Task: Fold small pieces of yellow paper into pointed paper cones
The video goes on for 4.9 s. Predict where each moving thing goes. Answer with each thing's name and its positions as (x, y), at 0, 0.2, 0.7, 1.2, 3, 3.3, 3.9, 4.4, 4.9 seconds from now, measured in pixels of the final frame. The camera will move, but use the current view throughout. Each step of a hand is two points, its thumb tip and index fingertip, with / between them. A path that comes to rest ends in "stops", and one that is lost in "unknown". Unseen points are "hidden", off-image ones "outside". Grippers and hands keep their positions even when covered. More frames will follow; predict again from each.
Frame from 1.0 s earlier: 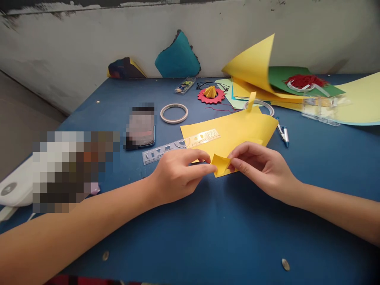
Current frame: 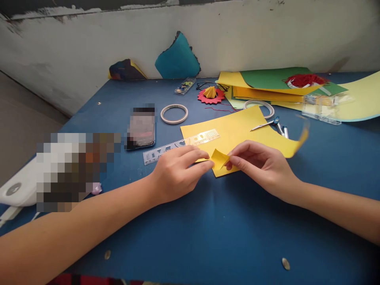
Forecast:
small folded yellow paper: (219, 160) (219, 161) (218, 162) (215, 155) (213, 178) (212, 176) (211, 172) (212, 169) (215, 172)
left hand: (203, 165)/(212, 166) (205, 168)/(213, 168) (205, 168)/(213, 169) (205, 155)/(206, 152) (215, 172)/(212, 177) (216, 170)/(212, 175) (214, 166)/(209, 170) (213, 164)/(209, 169) (219, 172)/(216, 176)
right hand: (230, 160)/(230, 160) (230, 160)/(230, 160) (229, 160)/(229, 160) (229, 164)/(229, 165) (223, 186)/(216, 159) (239, 174)/(230, 153) unknown

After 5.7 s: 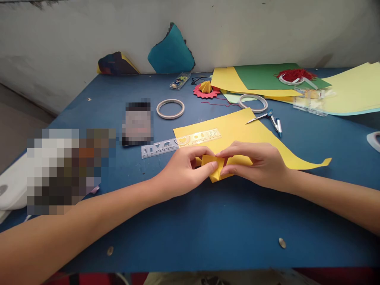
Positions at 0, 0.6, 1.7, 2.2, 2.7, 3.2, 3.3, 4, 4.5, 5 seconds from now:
small folded yellow paper: (216, 168) (215, 169) (218, 168) (218, 168) (220, 144) (219, 145) (220, 146) (224, 151) (221, 156) (218, 159)
left hand: (218, 165)/(218, 167) (220, 167)/(219, 171) (220, 166)/(224, 169) (220, 166)/(224, 168) (217, 152)/(213, 167) (220, 155)/(215, 165) (221, 162)/(215, 166) (225, 161)/(226, 177) (218, 157)/(209, 171) (212, 157)/(204, 169)
right hand: (222, 171)/(219, 159) (223, 168)/(222, 161) (224, 164)/(224, 163) (223, 163)/(223, 163) (231, 152)/(236, 154) (226, 155)/(234, 161) (227, 155)/(236, 163) (224, 167)/(229, 173) (236, 149)/(225, 138) (227, 154)/(224, 153)

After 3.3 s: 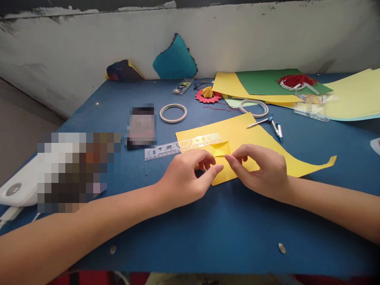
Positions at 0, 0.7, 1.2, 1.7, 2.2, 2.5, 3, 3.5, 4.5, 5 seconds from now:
small folded yellow paper: (220, 150) (224, 155) (221, 159) (218, 163) (218, 154) (218, 155) (218, 155) (217, 156) (217, 154) (217, 153)
left hand: (221, 165)/(215, 169) (225, 164)/(226, 180) (218, 160)/(210, 174) (213, 161)/(205, 172) (209, 160)/(214, 151) (207, 157)/(212, 154) (205, 157)/(216, 151) (206, 157)/(212, 157) (206, 157)/(217, 152) (206, 160)/(213, 162)
right hand: (228, 159)/(236, 166) (224, 171)/(229, 176) (236, 153)/(225, 142) (227, 157)/(224, 157) (229, 157)/(229, 157) (230, 156)/(229, 158) (231, 156)/(229, 157) (230, 157)/(229, 158) (230, 152)/(228, 154) (231, 151)/(229, 153)

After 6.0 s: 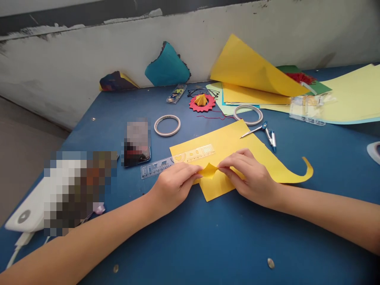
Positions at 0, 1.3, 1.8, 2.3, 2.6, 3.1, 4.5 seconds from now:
small folded yellow paper: (208, 170) (209, 172) (210, 174) (210, 173) (210, 174) (209, 178) (207, 177)
left hand: (198, 175)/(202, 171) (196, 175)/(202, 174) (198, 174)/(204, 175) (198, 172)/(203, 173) (198, 175)/(203, 176) (202, 180)/(208, 181) (201, 175)/(207, 178)
right hand: (223, 169)/(221, 170) (222, 173)/(220, 173) (223, 173)/(220, 175) (223, 173)/(220, 175) (222, 175)/(219, 176) (219, 180)/(216, 180) (212, 176)/(213, 178)

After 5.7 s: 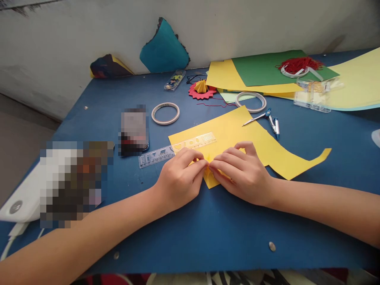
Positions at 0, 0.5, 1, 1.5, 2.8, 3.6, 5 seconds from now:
left hand: (203, 166)/(209, 166) (203, 165)/(208, 166) (204, 168)/(208, 169) (206, 169)/(213, 169) (164, 196)/(186, 185) (24, 219)/(49, 195) (209, 172)/(213, 166)
right hand: (215, 167)/(213, 168) (215, 166)/(212, 167) (215, 166)/(213, 167) (217, 170)/(215, 171) (218, 170)/(218, 171) (217, 171)/(217, 171) (222, 168)/(218, 171)

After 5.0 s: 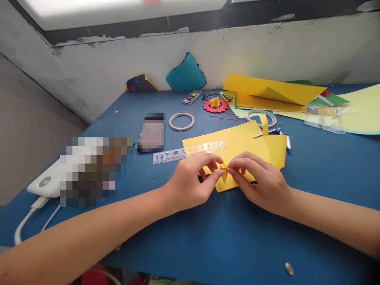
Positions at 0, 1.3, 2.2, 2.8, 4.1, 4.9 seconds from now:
left hand: (220, 171)/(224, 166) (213, 170)/(217, 173) (215, 171)/(219, 173) (217, 170)/(218, 177) (215, 171)/(219, 176) (220, 174)/(228, 170)
right hand: (233, 170)/(229, 171) (225, 171)/(221, 173) (224, 172)/(221, 173) (224, 172)/(222, 173) (227, 175)/(223, 175) (232, 168)/(232, 172)

